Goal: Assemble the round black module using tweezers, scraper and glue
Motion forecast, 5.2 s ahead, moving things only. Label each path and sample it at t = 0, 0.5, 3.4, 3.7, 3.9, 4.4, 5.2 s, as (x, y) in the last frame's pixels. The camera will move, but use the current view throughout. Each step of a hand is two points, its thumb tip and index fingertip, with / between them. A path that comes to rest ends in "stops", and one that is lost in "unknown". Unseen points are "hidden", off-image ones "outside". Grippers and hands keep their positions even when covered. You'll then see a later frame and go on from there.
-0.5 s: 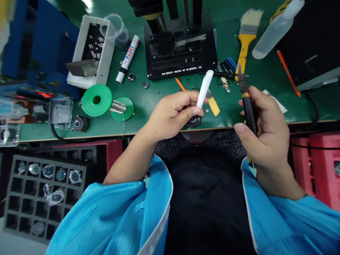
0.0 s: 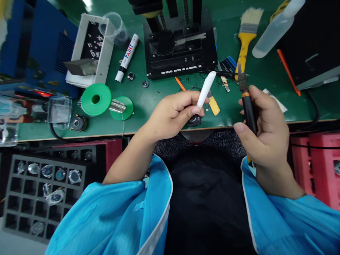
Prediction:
white pen-shaped scraper: (205, 92) (206, 95) (207, 102) (204, 99) (204, 98) (174, 76) (151, 105)
black and orange cutting pliers: hidden (245, 106) hidden hidden (251, 90) (247, 83) (227, 70)
black tweezers: (222, 74) (222, 74) (222, 74) (222, 74) (222, 74) (222, 74) (217, 79)
left hand: (206, 110)/(206, 111) (204, 111)/(206, 113) (206, 116)/(204, 118) (204, 115)/(204, 116) (204, 114)/(203, 115) (176, 99)/(175, 83) (159, 113)/(155, 100)

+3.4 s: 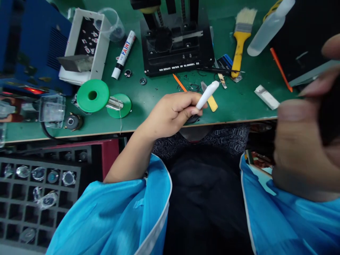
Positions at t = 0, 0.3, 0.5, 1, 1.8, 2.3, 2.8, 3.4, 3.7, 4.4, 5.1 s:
white pen-shaped scraper: (206, 97) (203, 94) (202, 93) (173, 71) (149, 102) (152, 104) stops
black and orange cutting pliers: hidden hidden (247, 86) (242, 80) (223, 68) (235, 70) (251, 73) stops
black tweezers: (217, 70) (217, 70) (217, 70) (217, 70) (215, 76) (234, 49) (243, 99) (228, 112) (224, 111) (217, 105) (224, 123)
left hand: (205, 111)/(203, 114) (203, 110)/(202, 112) (202, 109)/(202, 111) (175, 94)/(174, 79) (157, 110)/(153, 97) (203, 121)/(193, 109) (203, 122)/(194, 109) (197, 127)/(195, 110) stops

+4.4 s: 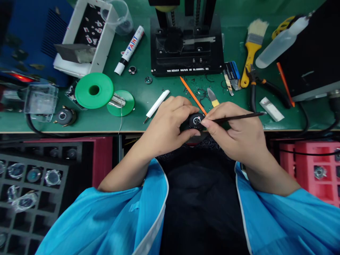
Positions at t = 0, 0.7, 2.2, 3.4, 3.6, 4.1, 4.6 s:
black tweezers: (235, 118) (238, 136) (233, 113) (233, 123) (234, 127) (234, 122) (233, 119)
right hand: (202, 123)/(206, 127) (207, 132)/(211, 135) (205, 120)/(211, 124) (208, 126)/(212, 126) (207, 127)/(210, 127) (208, 125)/(210, 120) (208, 121)/(210, 121)

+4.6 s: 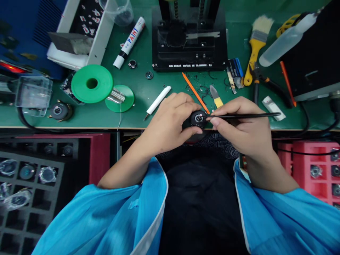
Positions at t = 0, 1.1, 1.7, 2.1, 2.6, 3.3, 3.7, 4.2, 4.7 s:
black tweezers: (242, 116) (241, 131) (242, 114) (240, 131) (277, 114) (320, 37) (243, 126) (235, 127) (235, 128)
translucent glue bottle: (285, 42) (285, 42) (285, 42) (285, 42) (285, 42) (287, 46) (228, 119) (224, 122) (223, 121)
right hand: (211, 119)/(214, 119) (209, 131)/(212, 127) (208, 121)/(212, 119) (208, 131)/(211, 127) (266, 102)/(245, 117) (247, 59)/(255, 44) (229, 123)/(225, 112) (229, 124)/(222, 115) (231, 123)/(222, 115)

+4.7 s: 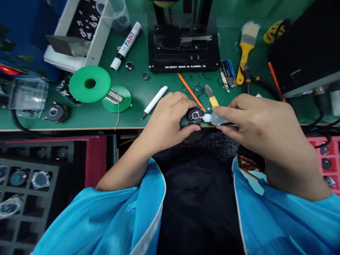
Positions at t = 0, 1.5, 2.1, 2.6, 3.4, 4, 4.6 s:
black tweezers: (229, 124) (260, 76) (252, 97) (260, 114) (243, 109) (234, 105) (229, 98)
translucent glue bottle: (218, 118) (237, 74) (234, 74) stops
right hand: (225, 120)/(217, 113) (232, 84)/(241, 69) (231, 92)/(226, 94) (242, 104)/(227, 111) (217, 111)/(218, 109) (206, 108)/(210, 111) (202, 106)/(208, 109)

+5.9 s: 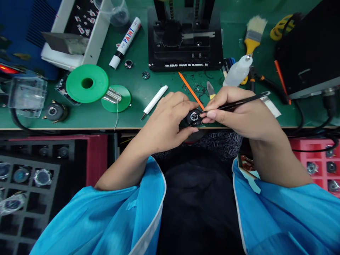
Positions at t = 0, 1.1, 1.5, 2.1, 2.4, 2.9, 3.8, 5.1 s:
black tweezers: (235, 103) (234, 114) (234, 125) (235, 116) (234, 113) (233, 114) (234, 117) (223, 115)
right hand: (204, 117)/(209, 115) (204, 123)/(207, 121) (205, 127)/(204, 124) (206, 121)/(209, 119) (206, 118)/(209, 117) (204, 122)/(205, 121) (226, 119)/(231, 111) (217, 117)/(217, 125)

